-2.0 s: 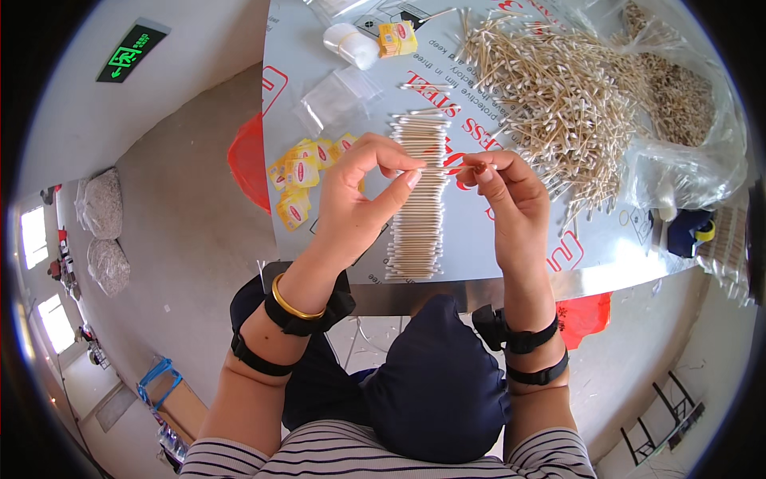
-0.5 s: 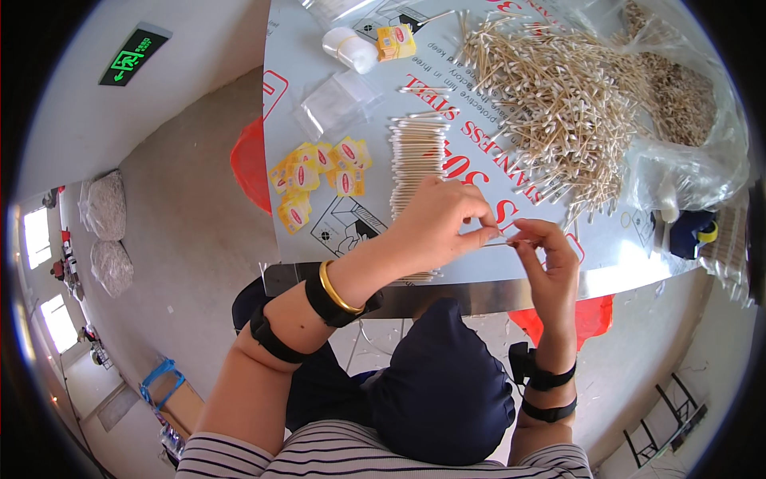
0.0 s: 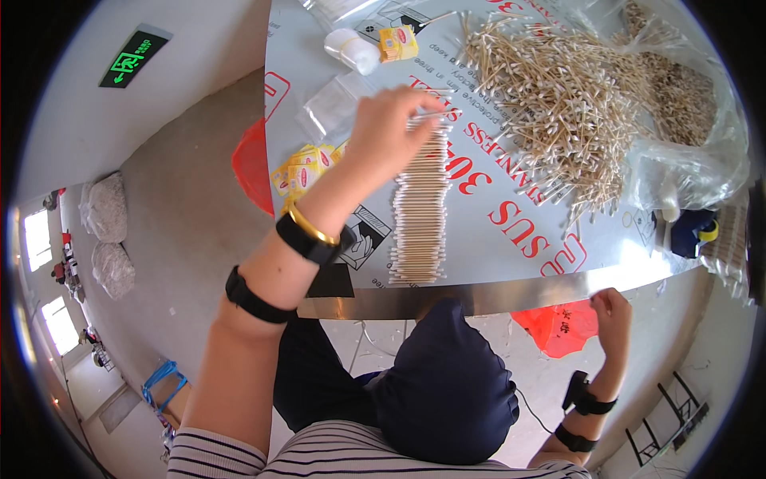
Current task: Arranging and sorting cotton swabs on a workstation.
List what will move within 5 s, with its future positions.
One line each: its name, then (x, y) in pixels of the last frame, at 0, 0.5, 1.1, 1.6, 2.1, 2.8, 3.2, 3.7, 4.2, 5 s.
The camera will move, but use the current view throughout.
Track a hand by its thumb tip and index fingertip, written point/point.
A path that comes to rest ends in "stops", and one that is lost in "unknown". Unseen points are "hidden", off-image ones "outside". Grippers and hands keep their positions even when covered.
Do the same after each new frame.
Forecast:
left hand: (441, 127)/(443, 120) (420, 106)/(429, 106) (397, 113)/(394, 82) (413, 124)/(402, 78) (459, 180)/(443, 116) (450, 182)/(441, 115) (429, 176)/(415, 114) (409, 171)/(396, 129) (425, 168)/(409, 123) (420, 176)/(417, 128)
right hand: (594, 302)/(594, 301) (580, 246)/(586, 252) (470, 99)/(455, 78) (486, 102)/(467, 73) (508, 142)/(489, 114) (508, 152)/(488, 123) (461, 157)/(451, 139) (432, 138)/(432, 135) (439, 131)/(439, 124) (446, 134)/(444, 129)

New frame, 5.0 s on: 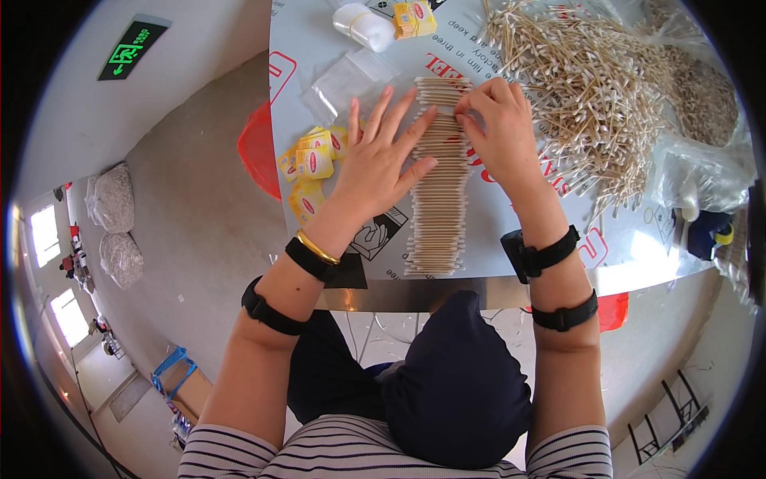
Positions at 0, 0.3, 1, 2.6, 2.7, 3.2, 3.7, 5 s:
wooden cotton swab: hidden hidden hidden hidden hidden hidden (459, 76) (446, 144)
right hand: (465, 117)/(463, 112) (466, 119)/(465, 115) (477, 118)/(478, 113) (505, 145)/(499, 137) (505, 157)/(498, 149) (499, 160)/(495, 151) (483, 78)/(478, 75) (462, 153)/(457, 140)

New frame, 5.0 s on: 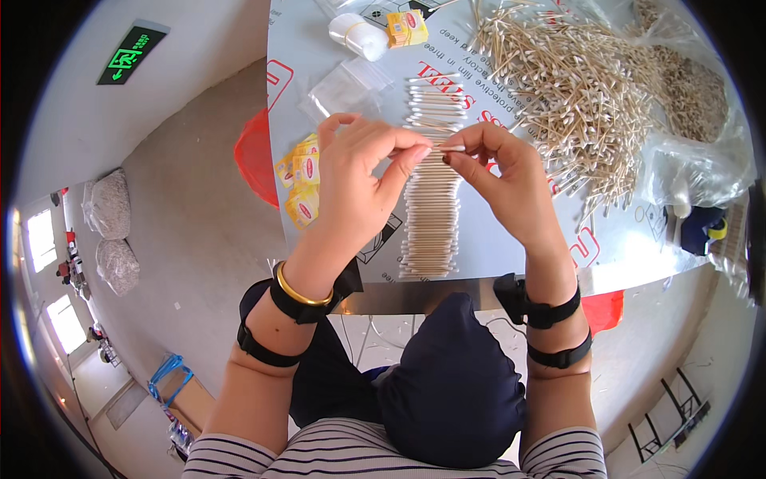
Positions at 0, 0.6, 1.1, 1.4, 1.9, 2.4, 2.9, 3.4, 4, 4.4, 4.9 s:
wooden cotton swab: (438, 148) (449, 169) (440, 114) (442, 78) hidden hidden hidden hidden hidden hidden hidden
left hand: (421, 147)/(419, 149) (427, 170)/(427, 167) (433, 112)/(429, 113) (436, 82)/(433, 80) (401, 134)/(407, 122) (420, 145)/(425, 128) (425, 132)/(428, 122) (429, 131)/(428, 126) (401, 145)/(405, 133) (427, 169)/(431, 138) (463, 185)/(450, 122)
right hand: (454, 157)/(448, 145) (463, 178)/(464, 166) (475, 162)/(478, 146) (477, 177)/(476, 167) (480, 158)/(477, 146) (467, 140)/(470, 134) (470, 131)/(471, 126) (470, 130)/(471, 125) (461, 145)/(462, 141) (460, 142)/(460, 138) (493, 181)/(490, 174)

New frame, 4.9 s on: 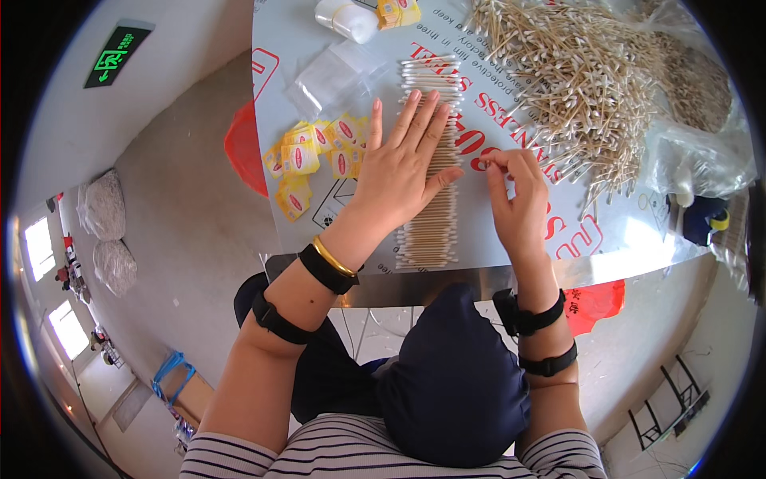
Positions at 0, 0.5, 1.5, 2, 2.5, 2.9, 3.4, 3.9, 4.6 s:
wooden cotton swab: hidden hidden hidden hidden hidden (430, 248) (427, 250) (420, 251) (405, 323)
left hand: (460, 170)/(446, 105) (421, 146)/(387, 75) (235, 326)/(227, 323) (303, 344)/(287, 322) (379, 265)/(377, 256) (377, 239)/(375, 232) (374, 242)/(373, 235) (378, 241)/(374, 235) (395, 322)/(392, 314)
right hand: (493, 166)/(489, 159) (490, 185)/(493, 185) (731, 246)/(710, 222) (485, 331)/(474, 296) (441, 269)/(435, 245) (443, 265)/(435, 244) (445, 264)/(435, 247) (438, 255)/(435, 248) (420, 332)/(418, 331)

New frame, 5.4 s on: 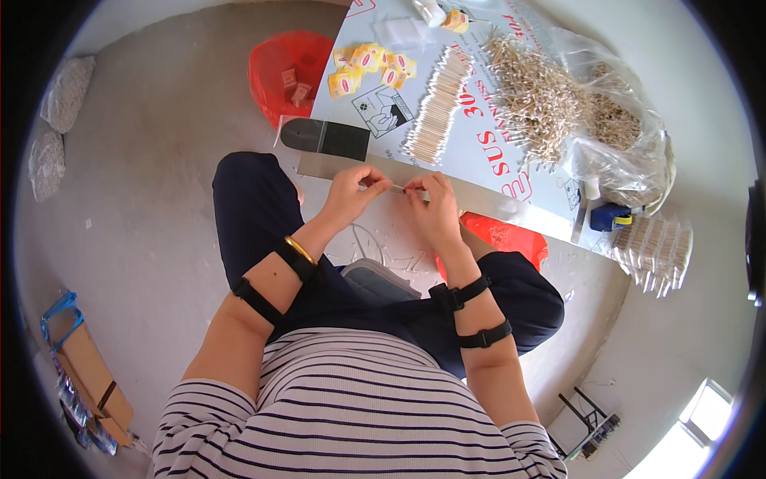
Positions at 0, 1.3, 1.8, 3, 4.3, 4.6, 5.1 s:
wooden cotton swab: (399, 187) (414, 199) (409, 198) (406, 161) hidden hidden hidden
left hand: (387, 185)/(384, 183) (397, 200)/(394, 197) (394, 200)/(395, 192) (389, 164)/(396, 157) (402, 170)/(397, 147) stops
right hand: (409, 193)/(410, 189) (431, 212)/(432, 208) (423, 209)/(422, 203) (422, 170)/(423, 161) (423, 157)/(420, 151) stops

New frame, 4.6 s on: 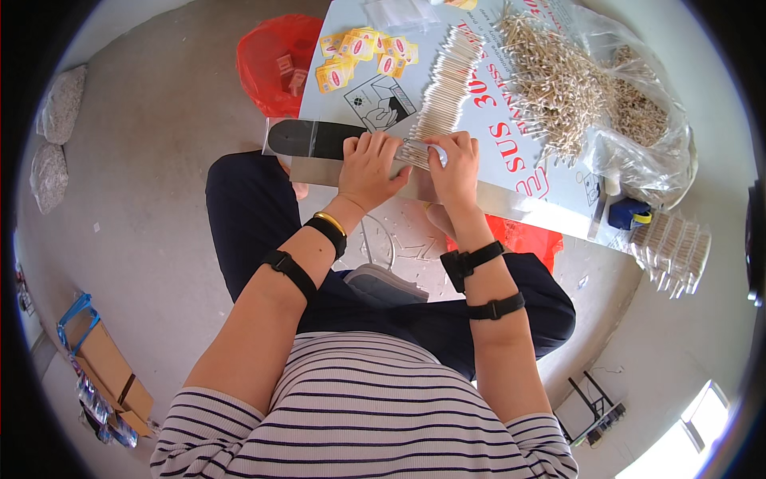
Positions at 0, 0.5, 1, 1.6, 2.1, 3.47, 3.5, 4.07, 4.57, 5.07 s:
right hand: (432, 151)/(428, 143) (433, 148)/(429, 141) (433, 145)/(428, 137) (435, 143)/(429, 137) (439, 168)/(433, 148) (436, 145)/(436, 142) (437, 145)/(437, 142) (432, 185)/(424, 165) (452, 181)/(452, 162) (440, 184)/(451, 160)

